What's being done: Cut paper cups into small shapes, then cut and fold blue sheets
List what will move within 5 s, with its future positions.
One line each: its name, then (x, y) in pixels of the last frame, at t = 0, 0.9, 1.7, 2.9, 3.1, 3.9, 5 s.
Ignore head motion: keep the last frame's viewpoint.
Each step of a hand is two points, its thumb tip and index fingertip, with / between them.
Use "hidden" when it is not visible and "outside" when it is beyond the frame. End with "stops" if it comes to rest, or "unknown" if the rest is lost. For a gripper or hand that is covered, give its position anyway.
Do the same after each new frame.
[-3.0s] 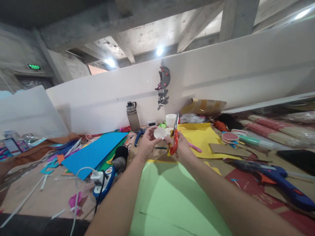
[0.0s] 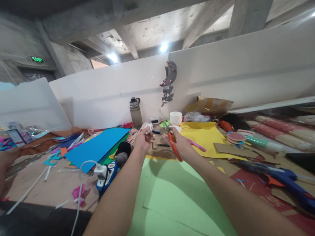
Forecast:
red and yellow handled scissors: (176, 131) (165, 141) stops

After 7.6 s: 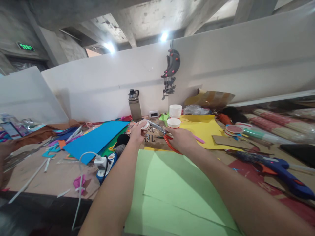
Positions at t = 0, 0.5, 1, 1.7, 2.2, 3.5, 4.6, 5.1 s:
white paper cup bottom piece: (144, 125) (145, 125) (140, 119) (142, 119) (143, 119) (144, 119) (143, 118) (141, 122)
left hand: (148, 122)/(144, 122) (148, 122)/(145, 122) (143, 119)/(138, 119) (144, 120)/(140, 119) stops
right hand: (170, 136)/(166, 131) (170, 136)/(166, 132) (159, 139)/(162, 137) (154, 137)/(159, 140) (154, 137)/(159, 141) unknown

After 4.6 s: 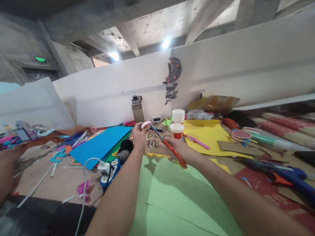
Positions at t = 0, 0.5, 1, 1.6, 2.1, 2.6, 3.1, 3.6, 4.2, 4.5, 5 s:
white paper cup bottom piece: (146, 124) (144, 127) (144, 127) (145, 127) (147, 128) (148, 128) (148, 128) (147, 128) (145, 129) (156, 126) (168, 131)
red and yellow handled scissors: (164, 141) (168, 137) (167, 139) (168, 140) (168, 140) (168, 139) (169, 138) (168, 138) (168, 138) (177, 129) (185, 126)
left hand: (148, 125)/(144, 124) (146, 125)/(144, 124) (147, 125)/(145, 124) (148, 126)/(145, 124) (150, 126)/(147, 125) (150, 126)/(148, 125) (151, 127)/(148, 125) (150, 127)/(149, 126) (147, 127)/(146, 126) (157, 128)/(154, 125) (170, 132)/(167, 128)
right hand: (157, 145)/(161, 147) (171, 141)/(168, 135) (169, 142)/(167, 137) (170, 143)/(167, 137) (171, 143)/(168, 137) (171, 143)/(169, 137) (172, 142)/(169, 136) (174, 143)/(169, 135) (173, 143)/(169, 137) (167, 132)/(170, 127) (171, 127)/(179, 122)

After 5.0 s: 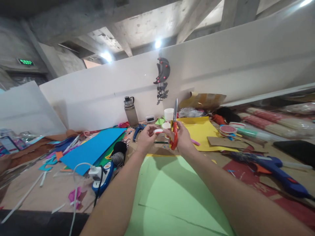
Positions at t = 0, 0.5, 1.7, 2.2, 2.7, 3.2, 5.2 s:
white paper cup bottom piece: (158, 131) (156, 130) (140, 127) (137, 129) stops
red and yellow handled scissors: (174, 125) hidden (158, 138) (157, 142) stops
left hand: (161, 132)/(158, 128) (156, 127)/(155, 126) (141, 126)/(137, 126) (139, 127)/(137, 126) (140, 128)/(138, 127) stops

